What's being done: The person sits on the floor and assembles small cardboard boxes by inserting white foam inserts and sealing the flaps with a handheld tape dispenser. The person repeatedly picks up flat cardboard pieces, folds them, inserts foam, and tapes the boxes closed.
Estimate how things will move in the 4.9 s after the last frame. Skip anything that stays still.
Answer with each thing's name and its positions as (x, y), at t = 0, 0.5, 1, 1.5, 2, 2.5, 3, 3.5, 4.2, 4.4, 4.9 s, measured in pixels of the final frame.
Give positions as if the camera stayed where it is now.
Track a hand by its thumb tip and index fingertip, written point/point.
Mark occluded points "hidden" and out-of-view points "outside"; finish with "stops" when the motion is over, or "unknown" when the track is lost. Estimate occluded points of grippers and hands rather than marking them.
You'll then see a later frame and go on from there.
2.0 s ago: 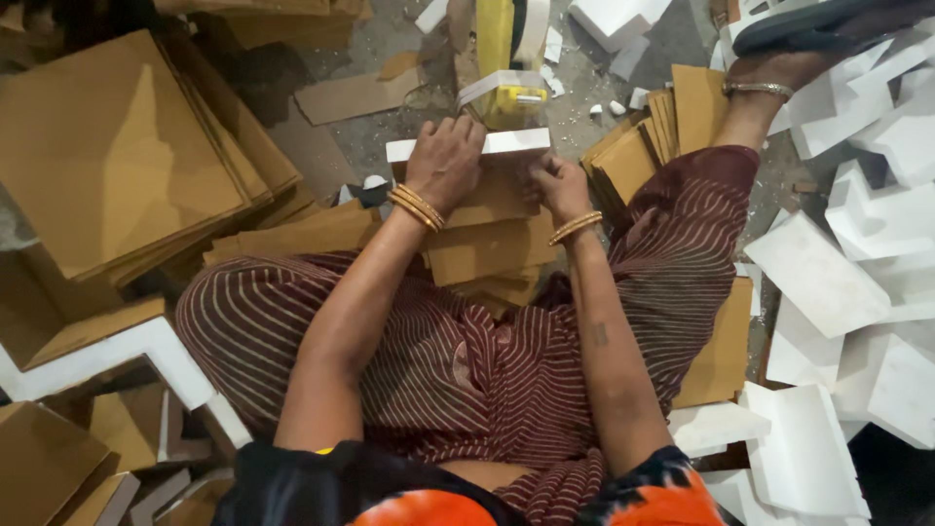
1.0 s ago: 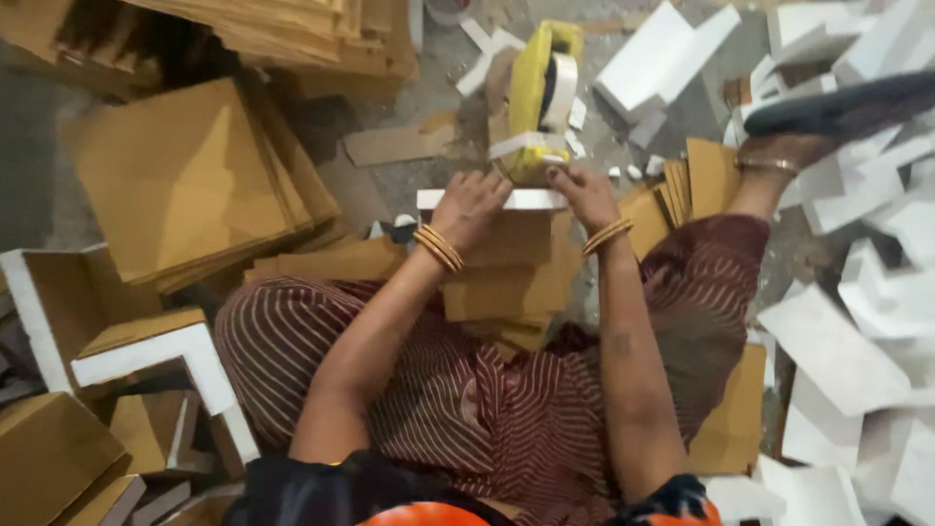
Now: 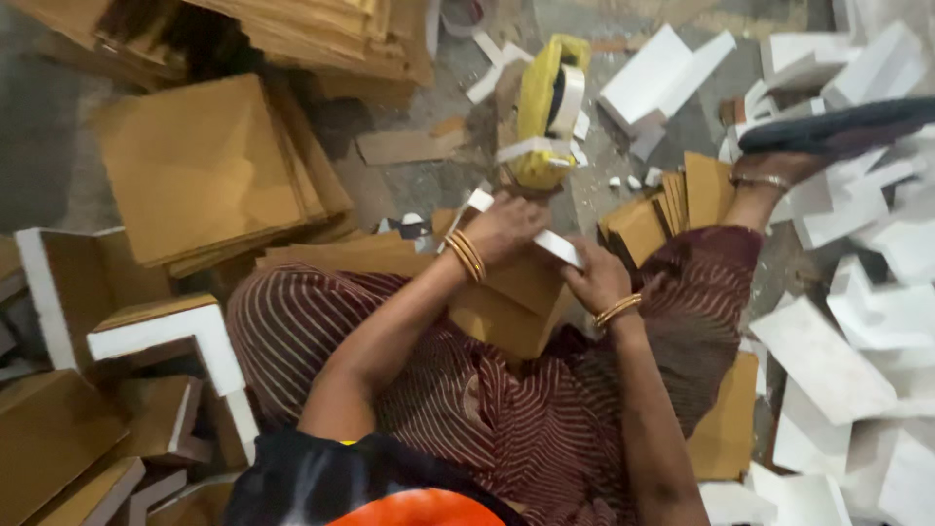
white foam corner piece with cardboard lining: (519, 270) (553, 272) (555, 249) (558, 259) (567, 252) (573, 252) (558, 259) (560, 264) (560, 260) (560, 263) (582, 253)
left hand: (531, 228)/(543, 218) (510, 232)/(519, 206) (509, 230)/(514, 194) (507, 229)/(519, 209) (514, 230)/(519, 208) (530, 236)/(526, 201) (503, 233)/(517, 210) (504, 239)/(520, 214) (517, 233)/(522, 212) (512, 228)/(519, 215) (557, 243)/(541, 203)
right hand: (563, 267)/(568, 240) (604, 273)/(599, 243) (599, 190)/(598, 180) (571, 154)/(564, 153) (533, 248)/(529, 250) (530, 253)/(536, 248) (548, 203)/(546, 198) (553, 222)/(557, 219) (531, 250)/(544, 213) (542, 247)/(550, 215) (598, 244)/(615, 219)

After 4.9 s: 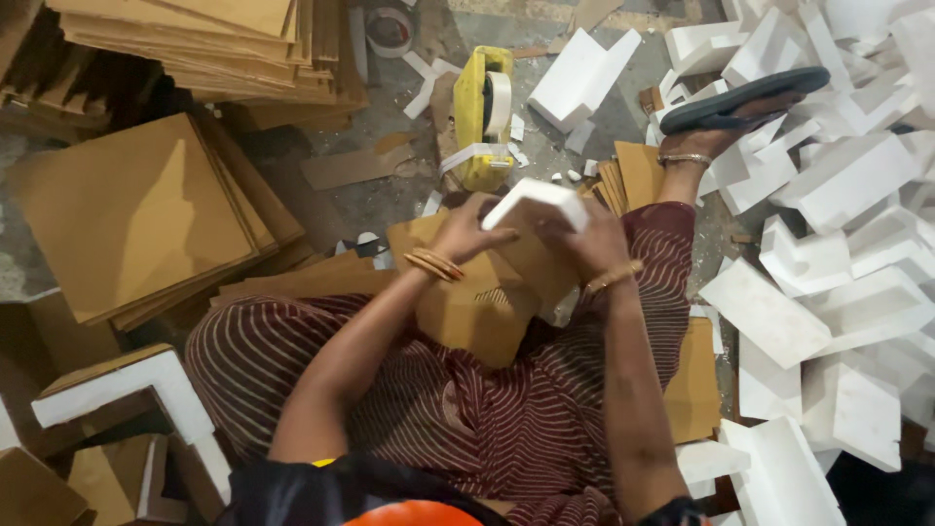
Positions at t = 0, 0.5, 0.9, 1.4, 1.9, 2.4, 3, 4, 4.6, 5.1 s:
white foam corner piece with cardboard lining: (538, 241) (506, 234) (473, 240) (463, 235) (463, 236) (463, 234) (461, 230) (454, 239) (459, 240) (462, 239)
left hand: (513, 235)/(493, 199) (516, 218)/(510, 185) (488, 223)/(503, 198) (470, 212)/(480, 190) (470, 214)/(476, 197) (467, 211)/(476, 193) (467, 216)/(480, 188) (469, 227)/(485, 211) (476, 234)/(490, 223) (477, 239)/(492, 227)
right hand: (551, 231)/(563, 205) (528, 265)/(520, 252) (537, 295)/(544, 284) (530, 296)/(551, 274) (516, 160)/(508, 162) (506, 237)/(504, 235) (532, 216)/(526, 198) (513, 217)/(506, 212) (521, 234)/(512, 230) (527, 211)/(522, 217)

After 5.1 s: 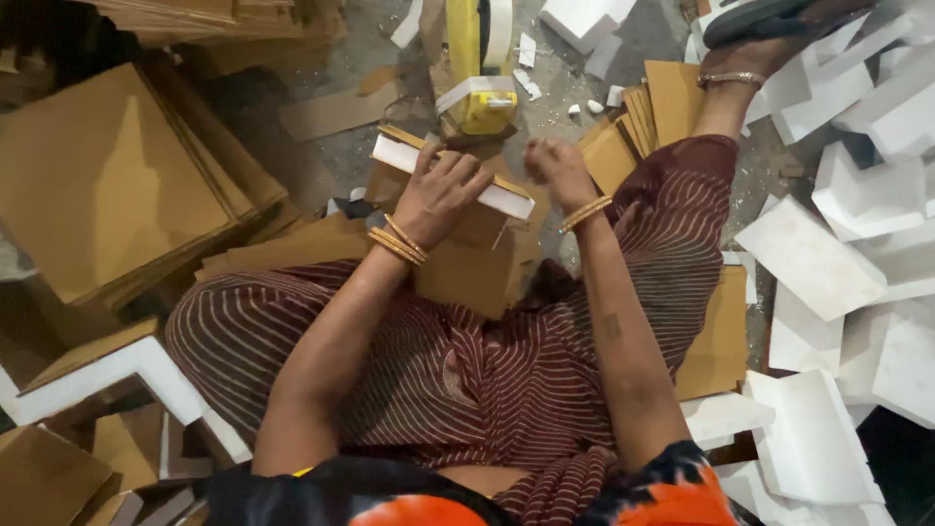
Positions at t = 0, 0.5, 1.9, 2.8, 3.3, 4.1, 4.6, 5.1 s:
left hand: (469, 189)/(486, 174) (459, 167)/(473, 146) (459, 171)/(476, 140) (459, 166)/(476, 139) (455, 159)/(471, 124) (450, 162)/(474, 132) (450, 172)/(471, 149) (460, 175)/(483, 150)
right hand: (530, 149)/(525, 156) (509, 86)/(505, 93) (503, 76)/(500, 82) (510, 166)/(508, 155) (508, 182)/(505, 174) (508, 172)/(519, 132) (516, 151)/(523, 112) (502, 149)/(502, 107)

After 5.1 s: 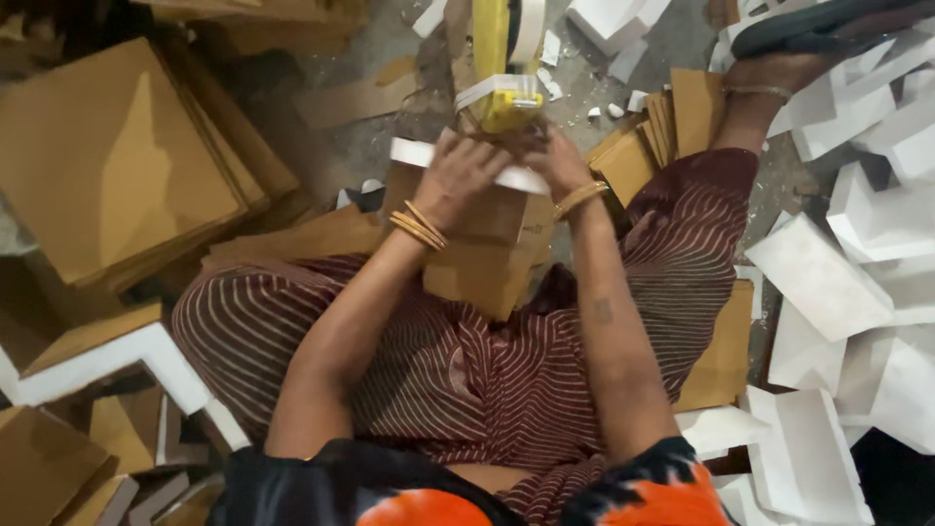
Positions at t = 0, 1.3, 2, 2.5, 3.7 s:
white foam corner piece with cardboard lining: (467, 187) (530, 205) (539, 190) (539, 189) (540, 226)
left hand: (478, 174)/(504, 150) (484, 178)/(495, 154) (485, 180)/(488, 151) (482, 181)/(488, 138) (485, 185)/(498, 164)
right hand: (519, 151)/(521, 109) (532, 83)/(526, 83) (506, 192)/(503, 192) (540, 177)/(544, 179) (571, 185)/(579, 177)

